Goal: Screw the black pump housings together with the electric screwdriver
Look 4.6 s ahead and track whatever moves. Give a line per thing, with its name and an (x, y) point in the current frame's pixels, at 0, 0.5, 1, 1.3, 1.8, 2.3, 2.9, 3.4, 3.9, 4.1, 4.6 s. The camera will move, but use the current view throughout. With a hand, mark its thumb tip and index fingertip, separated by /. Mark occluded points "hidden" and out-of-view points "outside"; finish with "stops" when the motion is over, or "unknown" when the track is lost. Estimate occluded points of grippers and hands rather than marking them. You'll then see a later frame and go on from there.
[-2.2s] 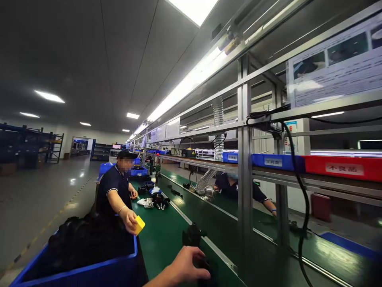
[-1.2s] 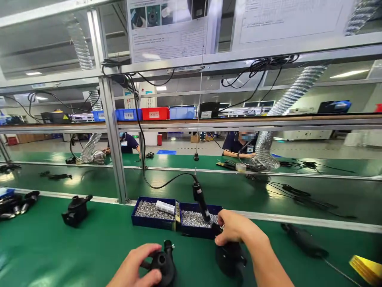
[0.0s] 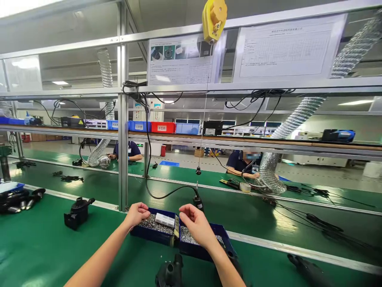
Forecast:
small silver screws: (147, 212) (159, 223) (160, 241) (182, 286) (181, 283) (182, 280) (168, 265) (157, 252) (161, 252) (159, 249) hidden
left hand: (154, 213)/(147, 211) (160, 221)/(156, 218) (156, 238)/(152, 233) (156, 264)/(159, 244) (151, 265)/(163, 240) (152, 270)/(166, 243) (156, 264)/(163, 233) (160, 255)/(156, 221) (162, 250)/(157, 226) (161, 244)/(155, 227) (158, 237)/(153, 230)
right hand: (179, 215)/(180, 213) (162, 225)/(158, 222) (169, 244)/(166, 247) outside (190, 282)/(187, 286) (194, 283)/outside (189, 281)/outside (159, 255)/(155, 257) (163, 251)/(162, 259) (159, 253)/(160, 256) outside

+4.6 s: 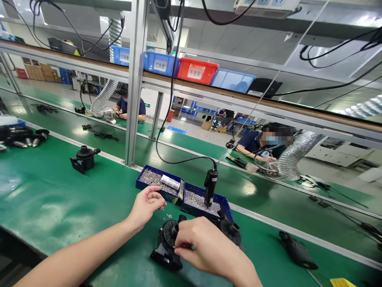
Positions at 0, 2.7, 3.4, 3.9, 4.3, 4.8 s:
black pump housing with base: (168, 243) (168, 243) (168, 243) (168, 243) (168, 243) (189, 250)
black electric screwdriver: (210, 187) (210, 187) (210, 186) (231, 189) (207, 199) (223, 203)
left hand: (167, 199)/(160, 190) (164, 205)/(167, 201) (160, 212)/(168, 201) (158, 211)/(167, 208) (171, 227)/(170, 222) (180, 232)/(171, 222)
right hand: (179, 247)/(182, 252) (185, 254)/(191, 263) (203, 181)/(214, 169) (222, 176)/(233, 180) (198, 182)/(203, 184) (212, 186)/(219, 188)

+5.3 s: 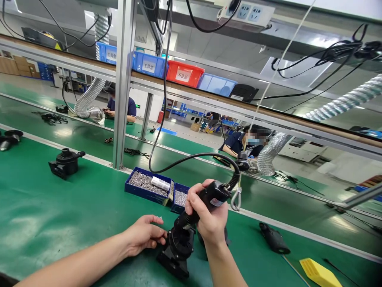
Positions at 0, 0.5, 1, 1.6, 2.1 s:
black pump housing with base: (177, 251) (179, 250) (181, 253) (182, 253) (185, 254)
black electric screwdriver: (202, 206) (193, 206) (190, 207) (189, 207) (192, 206)
left hand: (166, 234)/(161, 222) (176, 246)/(168, 227) (180, 244)/(168, 227) (178, 242)/(166, 223) (179, 242)/(166, 227)
right hand: (193, 193)/(204, 188) (184, 192)/(193, 188) (182, 188)/(190, 187) (178, 198)/(183, 192) (181, 194)/(185, 189)

